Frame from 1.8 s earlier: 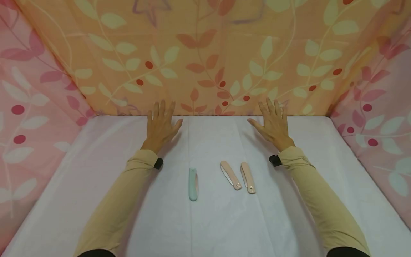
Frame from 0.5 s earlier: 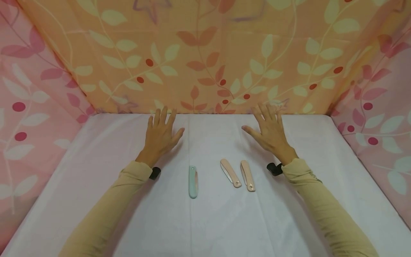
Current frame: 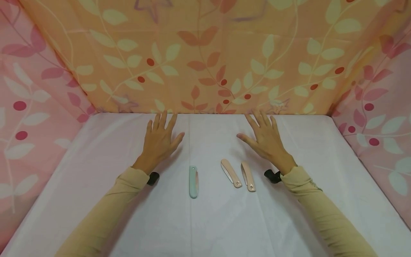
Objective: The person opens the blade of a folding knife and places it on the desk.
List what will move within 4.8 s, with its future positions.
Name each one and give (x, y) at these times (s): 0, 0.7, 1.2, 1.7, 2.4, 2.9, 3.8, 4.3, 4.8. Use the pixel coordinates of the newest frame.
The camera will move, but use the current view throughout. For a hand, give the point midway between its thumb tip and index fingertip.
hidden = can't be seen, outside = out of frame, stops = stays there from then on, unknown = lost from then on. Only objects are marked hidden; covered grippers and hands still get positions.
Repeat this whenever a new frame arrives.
left hand: (178, 124) (179, 133) (179, 139) (180, 147) unknown

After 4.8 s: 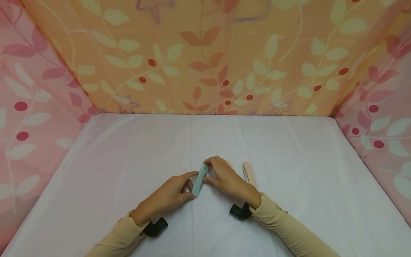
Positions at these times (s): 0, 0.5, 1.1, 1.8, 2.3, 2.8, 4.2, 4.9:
mint green folding knife: (200, 179) (201, 168) (201, 164) (200, 162) (201, 163) (198, 162) (195, 157) (193, 153)
left hand: (195, 186) (194, 180) (193, 174) (194, 174) (194, 174) (192, 173) (192, 171) (190, 168)
right hand: (203, 173) (205, 162) (205, 157) (202, 165) (205, 167) (204, 165) (204, 173) (203, 168)

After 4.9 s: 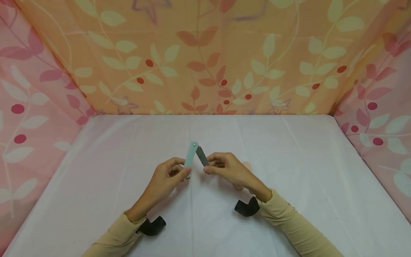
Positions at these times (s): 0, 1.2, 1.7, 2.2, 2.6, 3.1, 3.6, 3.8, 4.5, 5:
mint green folding knife: (192, 153) (191, 153) (192, 152) (193, 154) (196, 159) (201, 167) (204, 170) (204, 170) (204, 169) (198, 155)
left hand: (189, 169) (186, 168) (186, 166) (186, 169) (186, 171) (190, 177) (193, 184) (193, 184) (195, 184) (191, 172)
right hand: (202, 169) (208, 166) (210, 163) (215, 159) (220, 155) (222, 152) (222, 151) (222, 151) (223, 146) (231, 149)

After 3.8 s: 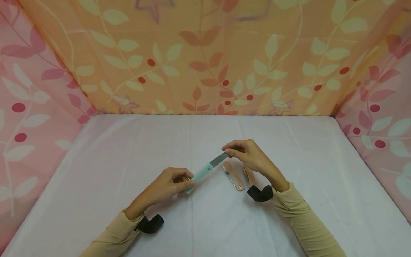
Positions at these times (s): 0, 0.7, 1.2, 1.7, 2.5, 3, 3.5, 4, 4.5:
mint green folding knife: (205, 171) (205, 169) (200, 155) (193, 144) (187, 134) (186, 136) stops
left hand: (194, 185) (196, 184) (192, 172) (187, 158) (183, 144) (182, 144) (181, 145) (182, 145) (189, 150)
right hand: (223, 152) (224, 147) (233, 150) (239, 162) (238, 180) (236, 182) (234, 182) (233, 183) (232, 185)

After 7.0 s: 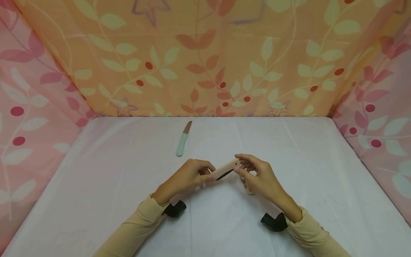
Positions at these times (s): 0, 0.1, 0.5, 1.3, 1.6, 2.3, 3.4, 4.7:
peach folding knife: (225, 170) (226, 169) (226, 165) (227, 167) (226, 163) (222, 160) (224, 160) (219, 158)
right hand: (234, 165) (233, 165) (228, 175) (227, 179) (230, 177) (229, 175) (229, 179) (236, 175)

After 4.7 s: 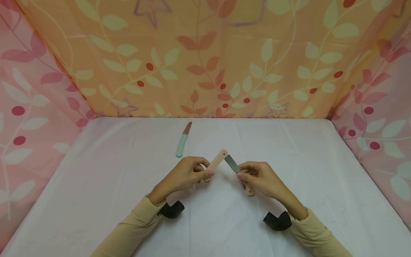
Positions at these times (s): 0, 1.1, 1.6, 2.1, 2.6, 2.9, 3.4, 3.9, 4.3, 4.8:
peach folding knife: (219, 158) (219, 152) (218, 153) (223, 164) (225, 169) (225, 170) (223, 173) (219, 159) (212, 148) (208, 140)
left hand: (212, 175) (210, 165) (209, 165) (210, 175) (212, 179) (212, 181) (212, 185) (209, 174) (205, 163) (204, 153)
right hand: (236, 176) (243, 164) (245, 162) (251, 157) (252, 157) (251, 158) (250, 158) (252, 156) (251, 160) (248, 170)

